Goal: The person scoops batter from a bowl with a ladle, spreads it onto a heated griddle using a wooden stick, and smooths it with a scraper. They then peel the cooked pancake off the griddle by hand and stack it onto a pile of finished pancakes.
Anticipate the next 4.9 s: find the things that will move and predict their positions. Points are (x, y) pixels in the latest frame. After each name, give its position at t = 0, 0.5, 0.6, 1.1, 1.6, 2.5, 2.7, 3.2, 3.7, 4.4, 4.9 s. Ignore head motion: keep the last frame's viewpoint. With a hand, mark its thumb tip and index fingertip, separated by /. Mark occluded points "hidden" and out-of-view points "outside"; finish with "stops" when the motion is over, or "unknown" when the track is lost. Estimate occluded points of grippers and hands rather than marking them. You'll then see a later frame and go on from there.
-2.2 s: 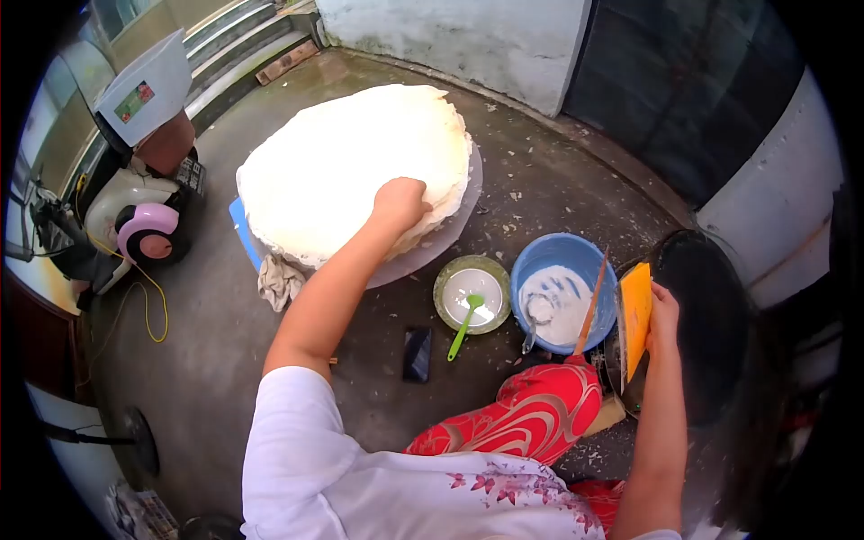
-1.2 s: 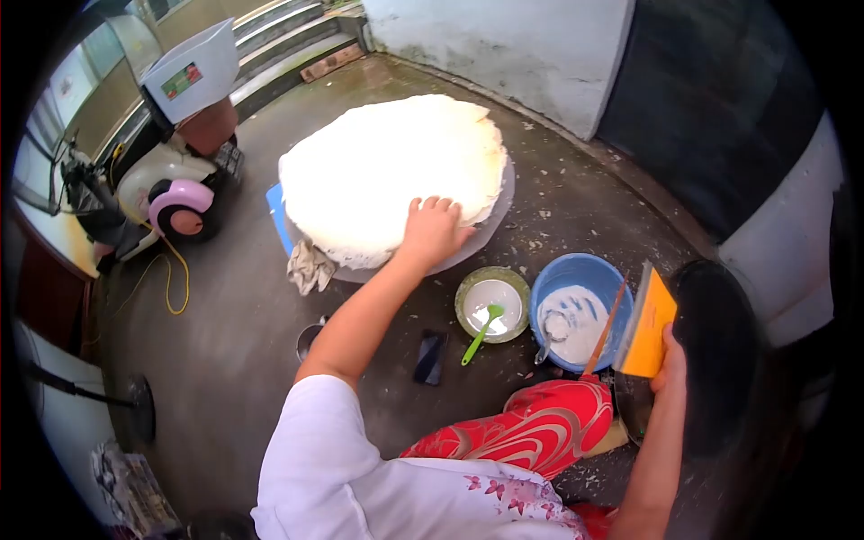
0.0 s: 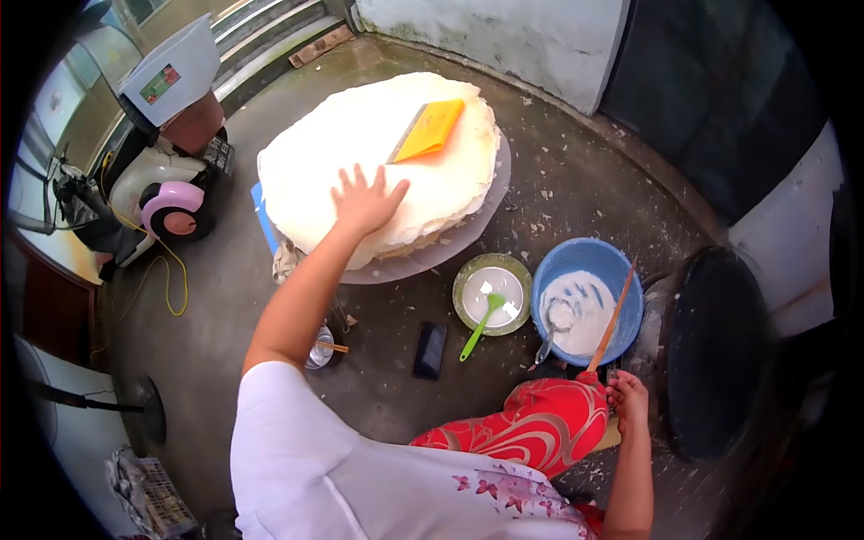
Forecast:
long wooden spreading stick: (614, 317) (614, 317) (625, 325) (738, 354) (630, 342) (587, 316) (615, 337) (656, 402) (668, 408) stops
metal ladle: (553, 329) (553, 329) (553, 329) (553, 329) (553, 329) (553, 329) (553, 329) (583, 313) (571, 316) (585, 330) (568, 328)
green silicone brush: (481, 327) (481, 327) (481, 327) (481, 327) (487, 315) stops
left hand: (405, 186)/(377, 166) (400, 193)/(375, 176) (394, 192)/(380, 169) (500, 328)/(513, 312) (482, 346)/(473, 319) (479, 329)/(478, 337) (536, 338)/(537, 350) (559, 326)/(555, 325) (545, 325)/(539, 323) (561, 333)/(556, 332) (548, 340)/(539, 338)
right hand: (621, 377)/(620, 372) (594, 381)/(612, 375) (579, 378)/(605, 379) (692, 399)/(709, 389) (623, 385)/(625, 366) (598, 364)/(603, 354) (619, 402)/(624, 401) (615, 470)/(618, 466) stops

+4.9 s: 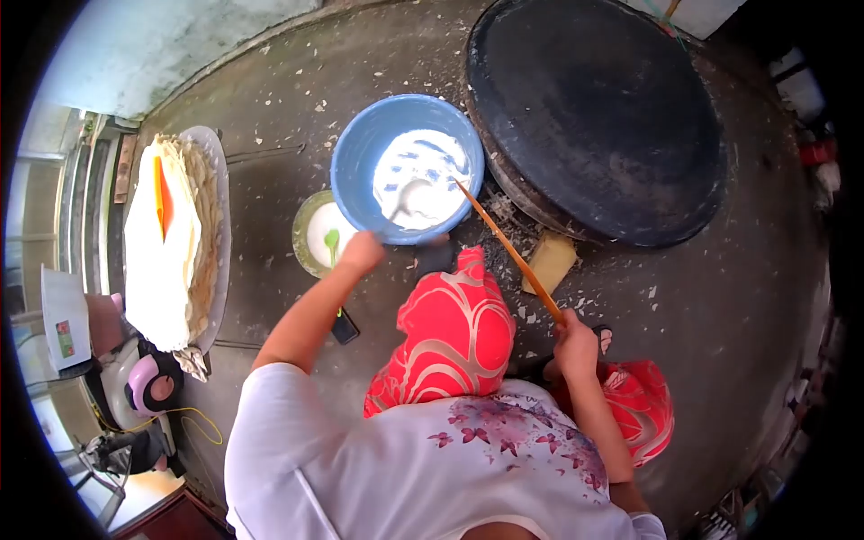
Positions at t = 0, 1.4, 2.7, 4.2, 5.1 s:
long wooden spreading stick: (516, 256) (551, 224) (603, 112) (566, 66) (602, 52)
metal ladle: (396, 213) (390, 230) (489, 62) (408, 104) (403, 175)
left hand: (379, 243)/(375, 246) (378, 253)/(382, 257) (497, 99)/(489, 77) (386, 158)/(411, 141) (387, 214)/(407, 202)
right hand: (562, 327)/(563, 320) (575, 341)/(573, 337) (645, 211)/(651, 173) (602, 125)/(599, 99) (620, 98)/(620, 76)

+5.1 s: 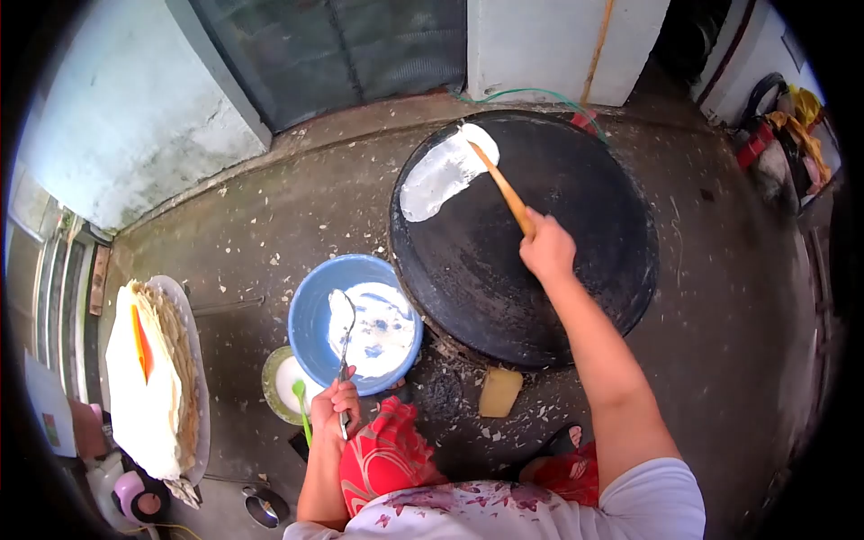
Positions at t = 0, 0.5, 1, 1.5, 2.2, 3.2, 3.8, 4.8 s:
long wooden spreading stick: (508, 193) (512, 189) (540, 205) (557, 189) (586, 194) (627, 208) (602, 209) (557, 233)
metal ladle: (346, 346) (348, 341) (349, 341) (346, 341) (342, 344) (308, 358) (342, 362) (329, 367)
left hand: (336, 380)/(352, 369) (340, 378)/(353, 368) (338, 377)/(351, 367) (336, 376)/(350, 367) (330, 378)/(343, 370) (299, 401)/(317, 386) (330, 400)/(348, 385) (321, 405)/(337, 391)
right hand: (530, 235)/(528, 211) (533, 229)/(532, 203) (547, 242)/(554, 215) (568, 245)/(576, 214) (589, 255)/(601, 225) (643, 237)/(635, 227) (620, 236)/(613, 226) (581, 264)/(577, 252)

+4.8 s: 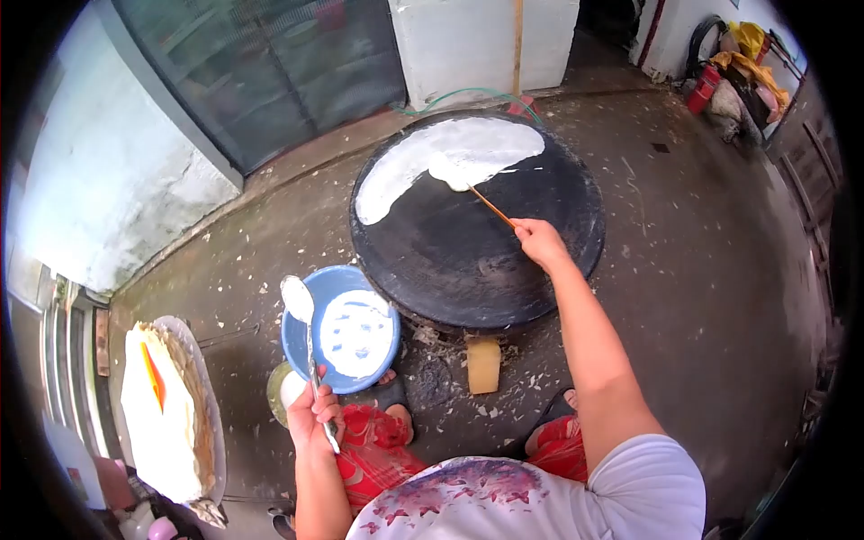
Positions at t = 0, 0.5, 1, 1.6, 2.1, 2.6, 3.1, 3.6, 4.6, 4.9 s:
long wooden spreading stick: (491, 207) (496, 212) (460, 237) (443, 277) (370, 282) (372, 290) (424, 331) (430, 333) (551, 302) (567, 303)
metal ladle: (311, 348) (306, 352) (301, 359) (296, 373) (285, 378) (282, 380) (286, 386) (292, 386) (311, 376) (321, 371)
left hand: (308, 383)/(319, 368) (304, 389)/(317, 375) (302, 392)/(312, 378) (296, 401)/(307, 388) (287, 407)/(296, 394) (284, 410)/(294, 397) (285, 411)/(297, 399) (291, 409)/(304, 399) (308, 401)/(320, 390) (315, 395)/(329, 384)
right hand: (519, 228)/(515, 220) (522, 244)/(518, 233) (497, 260)/(492, 250) (481, 307)/(477, 297) (391, 330)/(393, 297) (379, 343)/(381, 307) (420, 371)/(431, 337) (442, 382)/(445, 346) (561, 351)/(565, 324) (584, 346)/(580, 324)

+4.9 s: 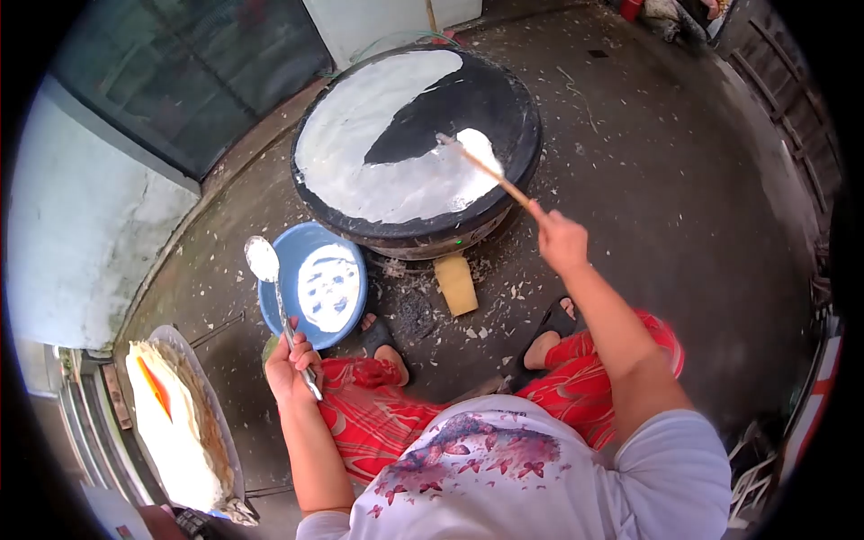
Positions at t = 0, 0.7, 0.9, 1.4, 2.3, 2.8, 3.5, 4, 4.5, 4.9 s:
long wooden spreading stick: (510, 188) (498, 177) (532, 123) (509, 84) (513, 87) (505, 100) (462, 113) (464, 134) (422, 189) (439, 187)
metal ladle: (282, 308) (292, 286) (293, 277) (306, 258) (305, 254) (295, 277) (287, 291) (284, 297) stops
left hand: (282, 334)/(292, 319) (291, 308)/(301, 293) (293, 301)/(303, 288) (303, 285)/(314, 271) (304, 286)/(314, 271) (295, 306)/(304, 292) (287, 317)/(297, 302) (287, 322)/(295, 308) stops
right hand: (543, 228)/(531, 206) (543, 194)/(526, 177) (573, 150)/(559, 133) (538, 102)/(524, 91) (531, 101)/(522, 98) (523, 118)/(517, 114) (499, 137)/(493, 135) (491, 166)/(482, 146) (453, 216)/(442, 190) (474, 213)/(464, 190)

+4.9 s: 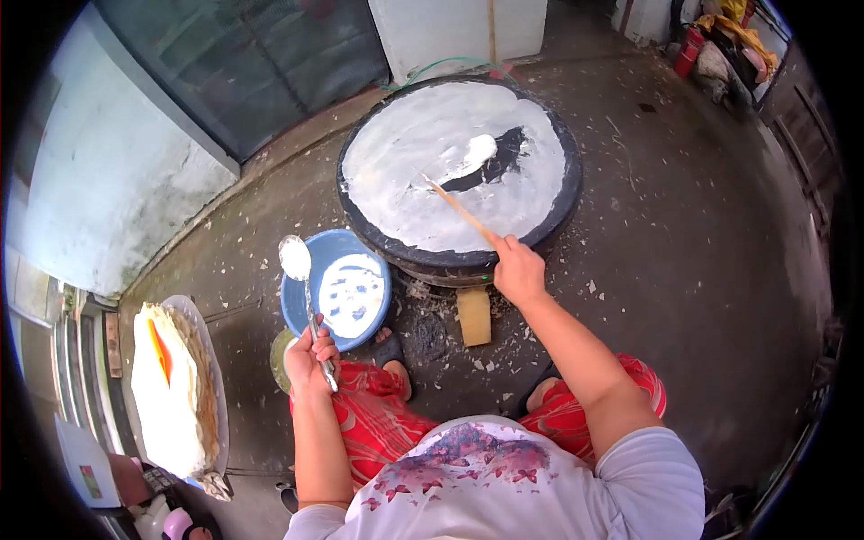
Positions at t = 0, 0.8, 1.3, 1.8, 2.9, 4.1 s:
long wooden spreading stick: (478, 225) (568, 183) (537, 195) (537, 223) (439, 241) (516, 290)
metal ladle: (311, 305) (315, 301) (321, 298) (333, 294) (396, 257) (329, 331)
left hand: (307, 326)/(317, 316) (312, 323)/(323, 313) (316, 320)/(328, 309) (322, 326)/(337, 315) (396, 275)/(407, 269) (327, 350)/(338, 345)
right hand: (506, 257)/(501, 233) (574, 195)/(572, 186) (562, 219)/(557, 213) (557, 238)/(548, 230) (466, 275)/(464, 264) (516, 304)/(518, 290)

